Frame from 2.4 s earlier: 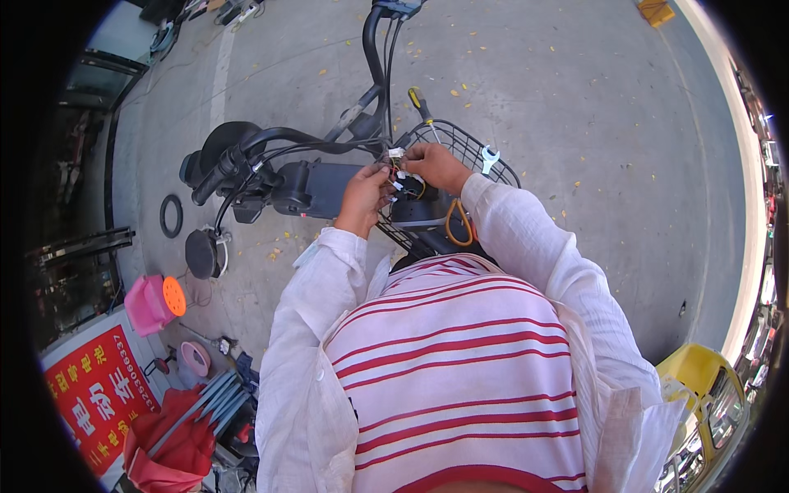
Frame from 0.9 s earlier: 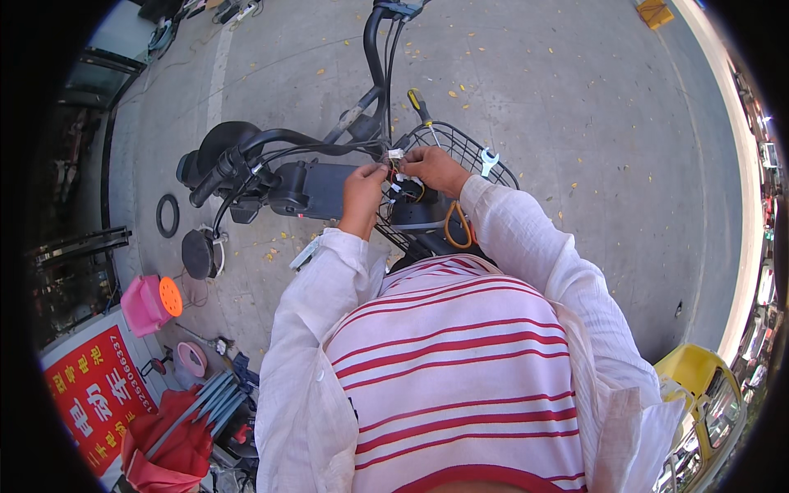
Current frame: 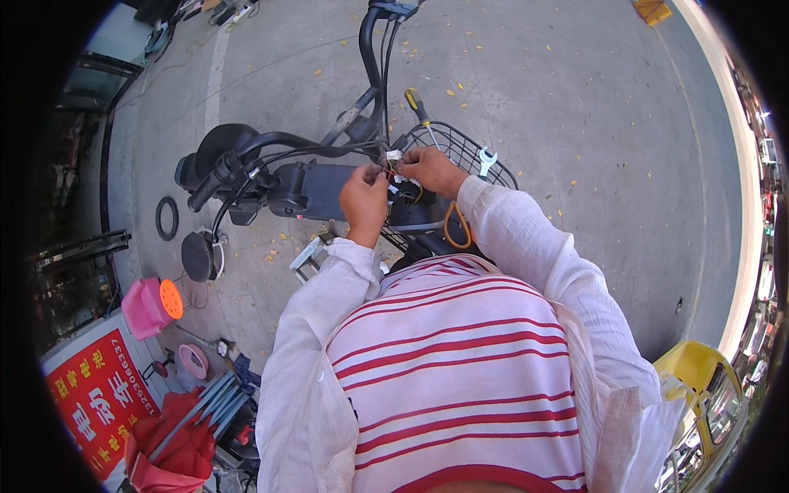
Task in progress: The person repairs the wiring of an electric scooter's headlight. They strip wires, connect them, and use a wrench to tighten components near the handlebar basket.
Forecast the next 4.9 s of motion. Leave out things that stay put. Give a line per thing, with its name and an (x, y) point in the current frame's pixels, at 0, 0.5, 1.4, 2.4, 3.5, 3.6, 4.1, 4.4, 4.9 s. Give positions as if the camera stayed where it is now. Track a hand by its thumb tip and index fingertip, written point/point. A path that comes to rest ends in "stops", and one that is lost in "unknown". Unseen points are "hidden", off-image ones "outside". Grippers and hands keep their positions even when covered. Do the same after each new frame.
round headlight with blue-grey housing: (415, 214) (415, 214) (415, 214) (407, 211) (392, 200) (393, 201) (400, 202) stops
left hand: (383, 173)/(376, 170) (384, 171)/(385, 170) (389, 236)/(373, 211) (381, 222)/(377, 204) (385, 178)/(351, 206) (384, 177)/(352, 206) (383, 175)/(355, 210) (383, 177)/(361, 209) (386, 179)/(357, 215)
right hand: (400, 172)/(400, 170) (400, 171)/(402, 170) (453, 173)/(436, 156) (451, 180)/(444, 171) (439, 170)/(448, 176) (439, 170)/(447, 176) (432, 162)/(439, 177) (432, 163)/(445, 172) (430, 166)/(444, 173)

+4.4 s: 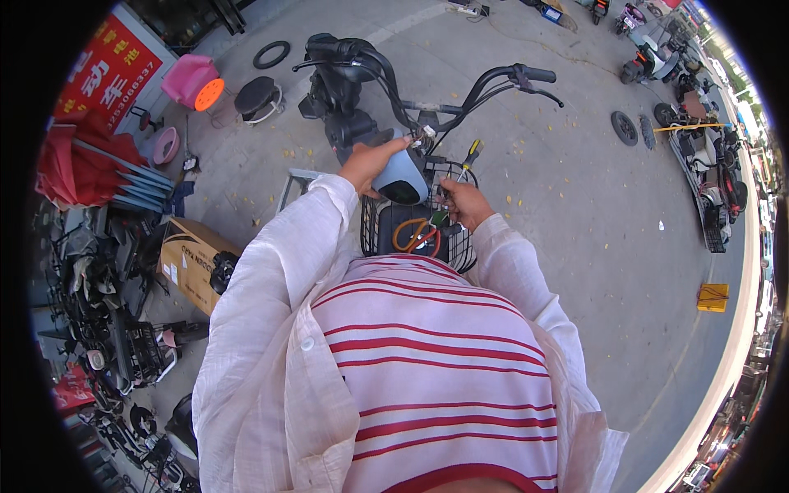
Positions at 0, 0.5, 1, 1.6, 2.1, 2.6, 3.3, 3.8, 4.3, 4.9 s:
round headlight with blue-grey housing: (398, 173) (396, 174) (396, 171) (395, 168) (396, 171) (394, 156) (399, 173) (411, 175) (397, 172) (385, 179)
left hand: (407, 138)/(374, 154) (407, 139)/(368, 153) (404, 138)/(368, 154) (400, 126)/(386, 148) (401, 131)/(381, 149) (414, 170)/(362, 141) (421, 198)/(372, 149) (428, 203)/(389, 149) (419, 193)/(371, 146) (404, 193)/(358, 158)
right hand: (441, 177)/(442, 191) (438, 180)/(441, 193) (433, 183)/(433, 197) (434, 176)/(438, 191) (433, 181)/(438, 194) (430, 186)/(427, 194) (432, 188)/(427, 187) (433, 192)/(426, 189) (435, 193)/(431, 193) (437, 190)/(438, 182)

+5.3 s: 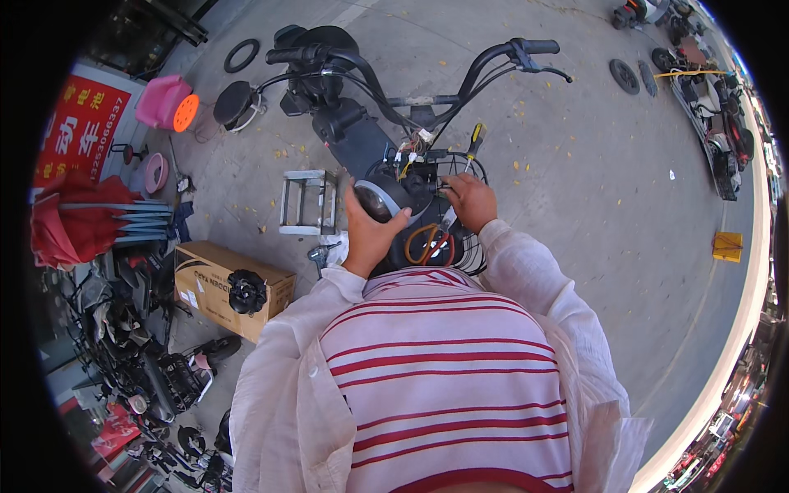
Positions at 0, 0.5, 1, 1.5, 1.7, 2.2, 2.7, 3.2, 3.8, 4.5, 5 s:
round headlight with blue-grey housing: (385, 197) (387, 204) (393, 210) (395, 210) (400, 207) stops
left hand: (406, 213)/(356, 182) (407, 222)/(360, 186) (404, 231)/(366, 190) (395, 220)/(376, 185) (393, 204)/(382, 185) (395, 170)/(392, 161) (414, 180)/(407, 147) (408, 176)/(401, 142) (382, 164)/(388, 170) (351, 131)/(361, 135) (367, 203)/(377, 198)
right hand: (445, 191)/(445, 179) (449, 188)/(451, 179) (453, 183)/(450, 175) (449, 192)/(451, 187) (452, 194)/(455, 191) (444, 190)/(451, 182) (426, 170)/(432, 166) (447, 163)/(442, 155) (448, 205)/(454, 195) (443, 225)/(447, 218) (393, 189)/(406, 166)

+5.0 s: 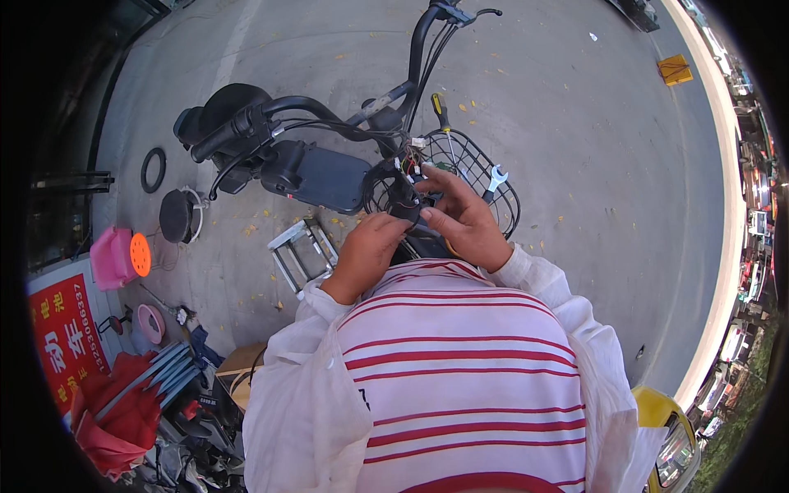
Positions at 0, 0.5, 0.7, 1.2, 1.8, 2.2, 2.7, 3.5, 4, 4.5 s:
left hand: (400, 237)/(407, 226) (419, 255)/(422, 242) (420, 249)/(425, 238) (415, 233)/(420, 226) (413, 242)/(416, 234) (419, 244)/(420, 236) unknown
right hand: (428, 212)/(423, 181) (466, 213)/(447, 216) (481, 208)/(461, 212) (480, 211)/(463, 213) (470, 222)/(449, 228) (470, 219)/(450, 221) (465, 224)/(445, 229) (483, 213)/(462, 219) (490, 212)/(482, 208) (489, 215)/(485, 210)

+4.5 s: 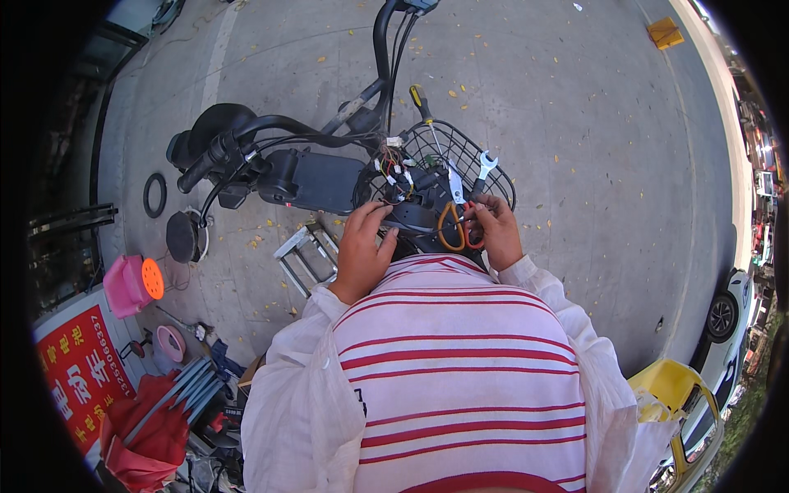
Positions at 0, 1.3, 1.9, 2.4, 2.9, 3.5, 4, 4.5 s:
right hand: (479, 205)/(476, 200) (469, 193)/(467, 182) (416, 170)/(405, 162) (449, 163)/(444, 161) (465, 169)/(460, 168) (464, 172)/(459, 172) (503, 147)/(499, 142) (471, 191)/(483, 195)

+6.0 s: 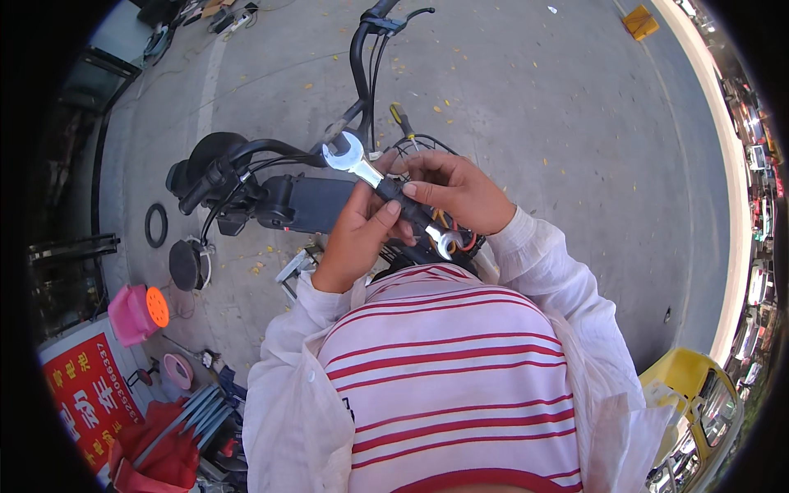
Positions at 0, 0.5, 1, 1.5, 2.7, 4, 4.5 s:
open-end wrench with black grip: (390, 192) (355, 185) (359, 195) (363, 211) (380, 242) (374, 221) (425, 254)
scissors with orange and red handles: (454, 234) (454, 234) (454, 234) (454, 234) (454, 234) (445, 211) (512, 244)
strip of black electrical tape: hidden (387, 192) (389, 202) (405, 204) (417, 221) hidden hidden
left hand: (397, 202)/(390, 161) (358, 184)/(345, 167) (374, 194)/(358, 170) (371, 199)/(364, 176) (378, 246)/(407, 224) (373, 203)/(388, 188) (439, 247)/(445, 234)
right hand: (411, 189)/(403, 182) (406, 216)/(403, 192) (407, 209)/(408, 197) (419, 195)/(418, 194) (423, 194)/(422, 196) (454, 241)/(466, 229) (519, 265)/(527, 256)

